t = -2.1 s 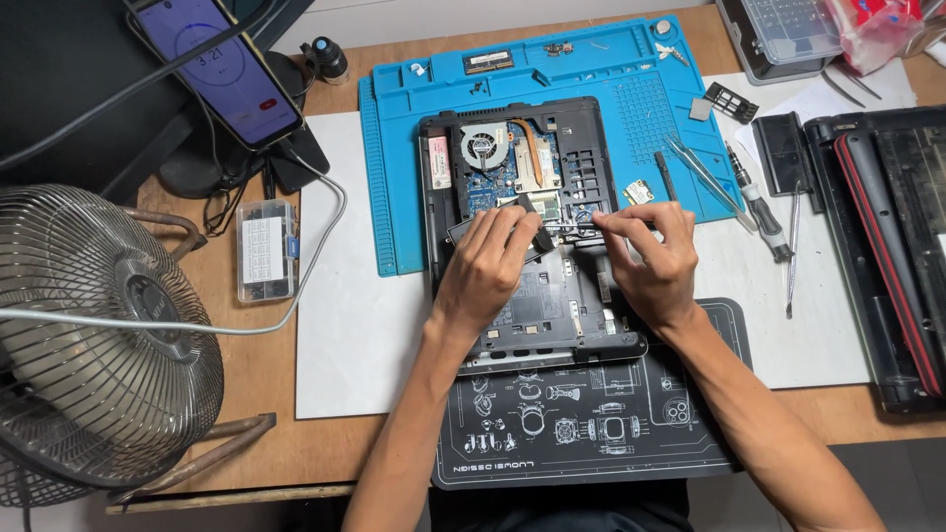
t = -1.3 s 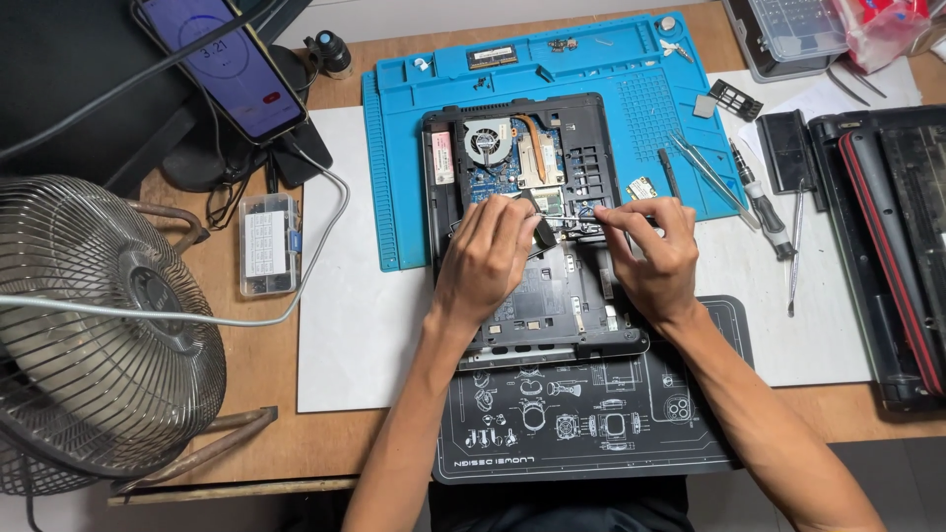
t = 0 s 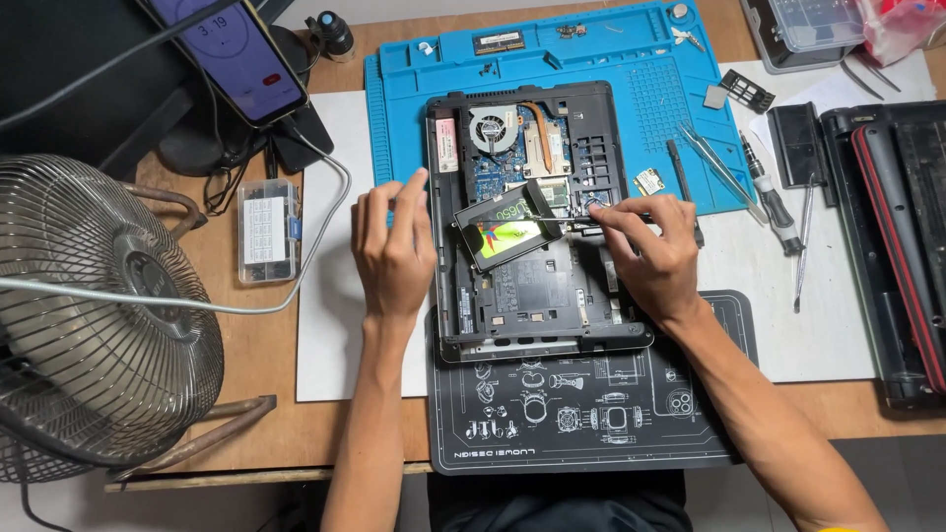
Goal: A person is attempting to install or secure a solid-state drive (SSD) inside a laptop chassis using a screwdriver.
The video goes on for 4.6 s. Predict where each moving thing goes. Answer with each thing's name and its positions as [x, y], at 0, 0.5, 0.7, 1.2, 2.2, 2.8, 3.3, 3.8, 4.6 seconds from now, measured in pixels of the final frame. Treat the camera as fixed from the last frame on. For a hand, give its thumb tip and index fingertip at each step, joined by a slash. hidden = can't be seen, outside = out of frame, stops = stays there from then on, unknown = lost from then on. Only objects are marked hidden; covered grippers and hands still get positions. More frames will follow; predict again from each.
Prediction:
long screwdriver with black and blue handle: [588, 220] [585, 225] [583, 224] [580, 226] [576, 225] [577, 229] [572, 231] [577, 230] [584, 223]
left hand: [417, 194]/[425, 174] [509, 238]/[520, 228] [508, 237]/[521, 230] [513, 237]/[524, 234] [504, 232]/[510, 232] [501, 231]/[516, 231] [499, 234]/[511, 236] [512, 238]/[511, 244] [457, 207]/[463, 208]
right hand: [605, 211]/[599, 215] [602, 214]/[596, 222] [598, 215]/[593, 225] [595, 217]/[592, 228] [593, 216]/[590, 227] [590, 217]/[586, 231] [590, 218]/[580, 231] [592, 218]/[587, 234] [604, 212]/[597, 220]

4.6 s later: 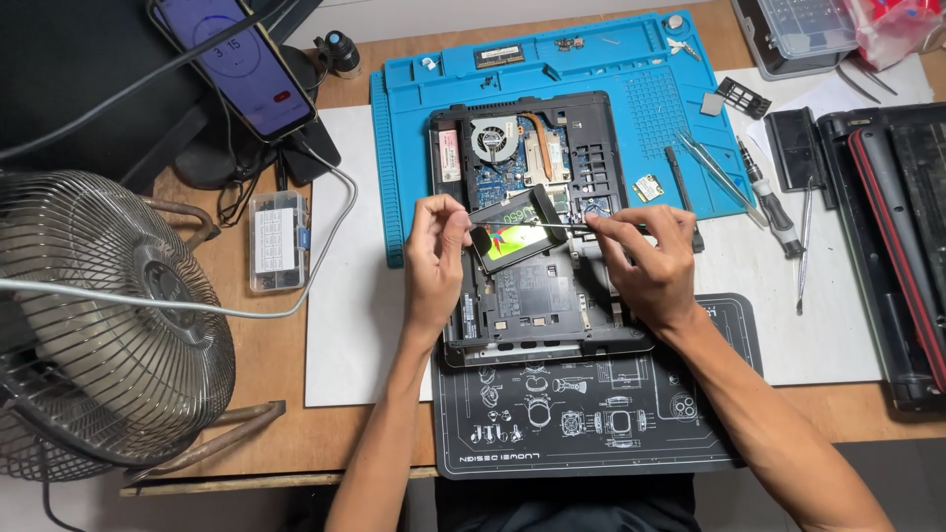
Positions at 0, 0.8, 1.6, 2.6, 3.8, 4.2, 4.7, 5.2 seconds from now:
black SSD with green label: [514, 231] [514, 231] [514, 231] [514, 231] [474, 233] [400, 214] [411, 212] [408, 208]
long screwdriver with black and blue handle: [582, 228] [575, 236] [582, 227] [577, 229] [594, 207] [580, 228] stops
left hand: [458, 214]/[464, 215] [508, 233]/[515, 233] [460, 207]/[463, 209] [461, 210]/[465, 211] [467, 241]/[419, 166] [353, 193]/[394, 169] [422, 208]/[414, 183] [420, 204]/[407, 183]
right hand: [602, 217]/[596, 224] [588, 227]/[581, 233] [603, 221]/[591, 217] [582, 231]/[576, 221] [606, 221]/[598, 203] [589, 237]/[586, 216] [594, 237]/[593, 226] [598, 226]/[597, 216]

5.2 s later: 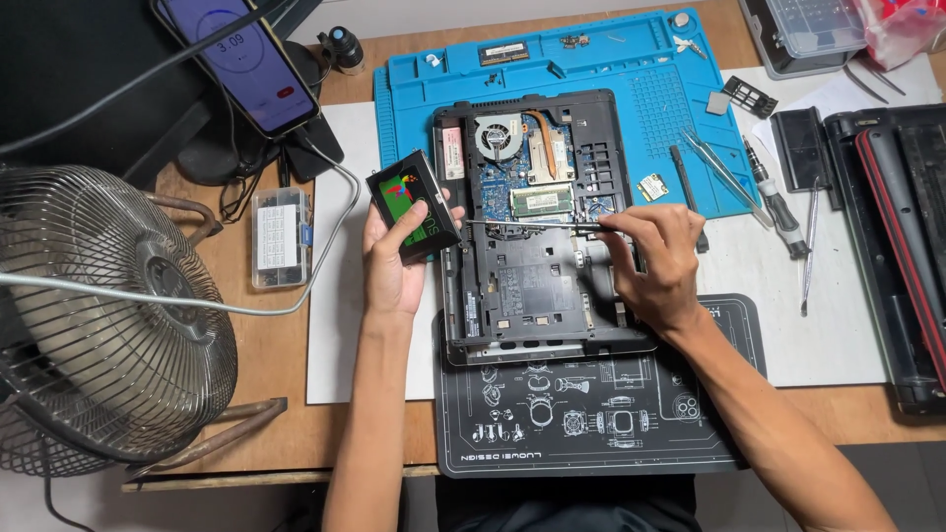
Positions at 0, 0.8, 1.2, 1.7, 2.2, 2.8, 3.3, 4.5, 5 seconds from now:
long screwdriver with black and blue handle: [587, 226] [585, 229] [584, 230] [580, 232] [577, 237] stops
left hand: [425, 203]/[411, 182] [423, 203]/[406, 180] [423, 204]/[411, 182] [435, 212]/[420, 185] [444, 215]/[425, 185] [444, 216]/[426, 181] [443, 215]/[424, 182] [431, 213]/[414, 183] [435, 214]/[416, 183]
right hand: [603, 227]/[602, 217] [601, 228]/[597, 220] [601, 225]/[598, 220] [601, 229]/[594, 224] [594, 230]/[592, 229] [582, 242]/[590, 226] [588, 239]/[591, 231] stops

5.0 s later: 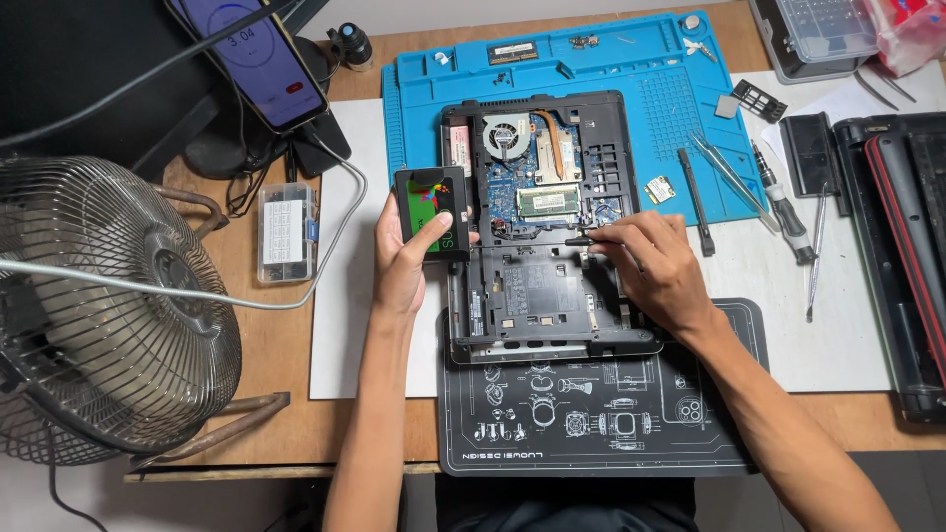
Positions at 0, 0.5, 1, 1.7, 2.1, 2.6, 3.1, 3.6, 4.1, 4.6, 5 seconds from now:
black SSD with green label: [432, 214] [348, 203] [358, 202] [336, 207] [352, 203] [352, 204] [350, 204] [356, 203] [424, 211] [441, 214] [443, 216]
long screwdriver with black and blue handle: [579, 241] [565, 228] [498, 237] [463, 236] [479, 230] [483, 225] [485, 220] [487, 220] [585, 185] [582, 198] [584, 196]
left hand: [442, 211]/[423, 180] [359, 196]/[319, 173] [369, 194]/[316, 167] [334, 197]/[241, 183] [356, 203]/[330, 165] [354, 203]/[365, 186] [354, 204]/[366, 187] [361, 203]/[372, 186] [428, 203]/[433, 185] [458, 205]/[459, 193] [466, 208]/[465, 196]
right hand: [595, 241]/[594, 238] [594, 242]/[590, 239] [522, 242]/[526, 226] [482, 247]/[466, 241] [495, 240]/[483, 233] [498, 233]/[485, 227] [503, 231]/[494, 224] [506, 230]/[497, 224] [630, 182]/[629, 171] [621, 190]/[618, 179] [624, 190]/[621, 180]

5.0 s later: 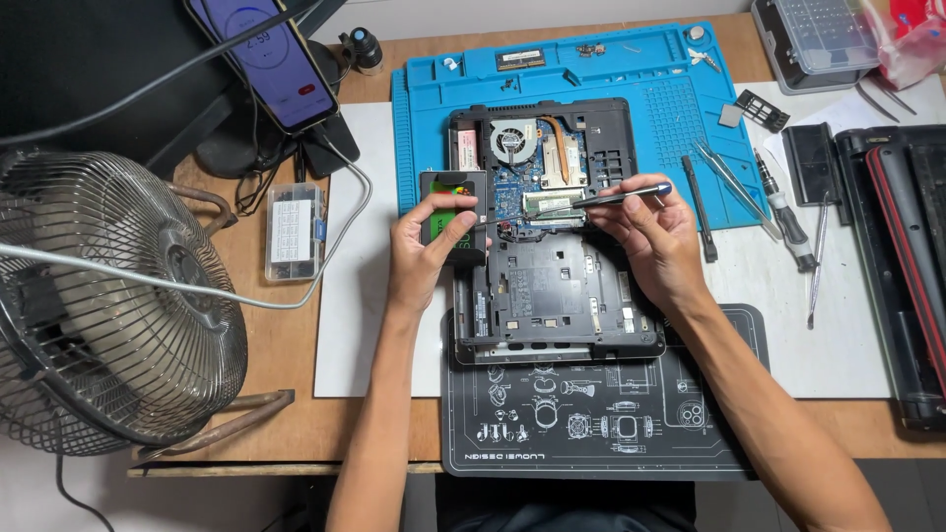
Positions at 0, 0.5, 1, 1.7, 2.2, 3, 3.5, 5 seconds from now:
black SSD with green label: [452, 217] [462, 221] [460, 220] [459, 219] [459, 220] [453, 216] [436, 221] [427, 231]
long screwdriver with black and blue handle: [590, 201] [595, 199] [596, 198] [592, 200] [593, 200] [599, 200] [612, 190] [573, 218]
left hand: [475, 210]/[474, 198] [484, 215]/[486, 208] [482, 212]/[484, 209] [483, 216]/[478, 216] [486, 216]/[478, 218] [449, 200]/[436, 167] [434, 204]/[426, 177] [431, 212]/[419, 185]
right hand: [630, 196]/[627, 185] [637, 192]/[633, 183] [639, 192]/[635, 182] [634, 195]/[631, 186] [636, 195]/[632, 186] [644, 190]/[636, 182] [655, 188]/[652, 178] [597, 211]/[608, 229]

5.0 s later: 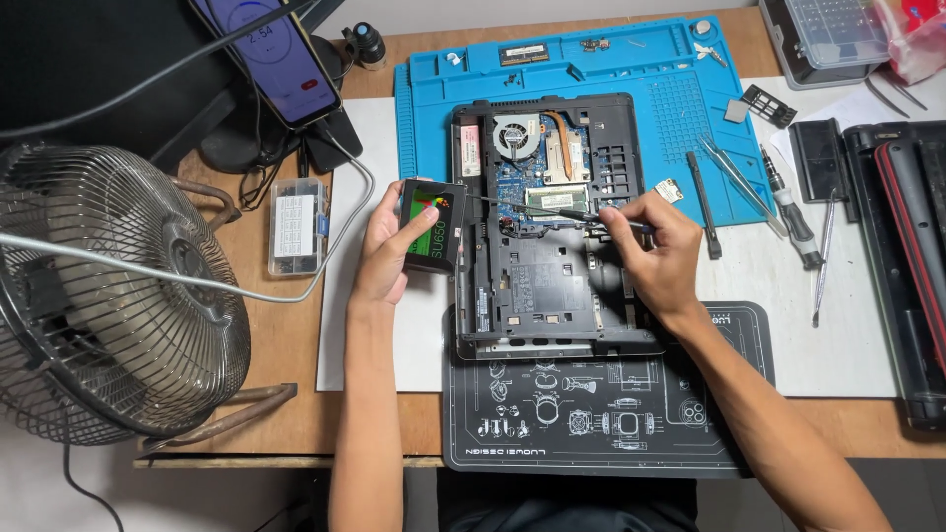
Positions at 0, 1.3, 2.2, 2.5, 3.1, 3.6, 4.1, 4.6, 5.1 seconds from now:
black SSD with green label: [430, 226] [438, 230] [440, 230] [439, 231] [412, 201] [431, 192] [441, 193] [460, 213] [488, 235]
long screwdriver with black and blue handle: [576, 214] [574, 219] [579, 217] [579, 219] [593, 207] [604, 198] [603, 208] [596, 233] [598, 237]
left hand: [434, 207]/[422, 180] [446, 213]/[436, 179] [448, 214]/[439, 177] [449, 214]/[440, 178] [404, 198]/[401, 168] [441, 207]/[408, 174] [447, 207]/[429, 168] [459, 214]/[441, 181] [482, 225]/[465, 191]
right hand: [601, 207]/[612, 226] [589, 225]/[590, 224] [594, 223]/[594, 219] [593, 224]/[589, 218] [602, 213]/[602, 207] [613, 207]/[617, 198] [609, 211]/[610, 205] [599, 235]/[603, 220] [602, 238]/[607, 223]

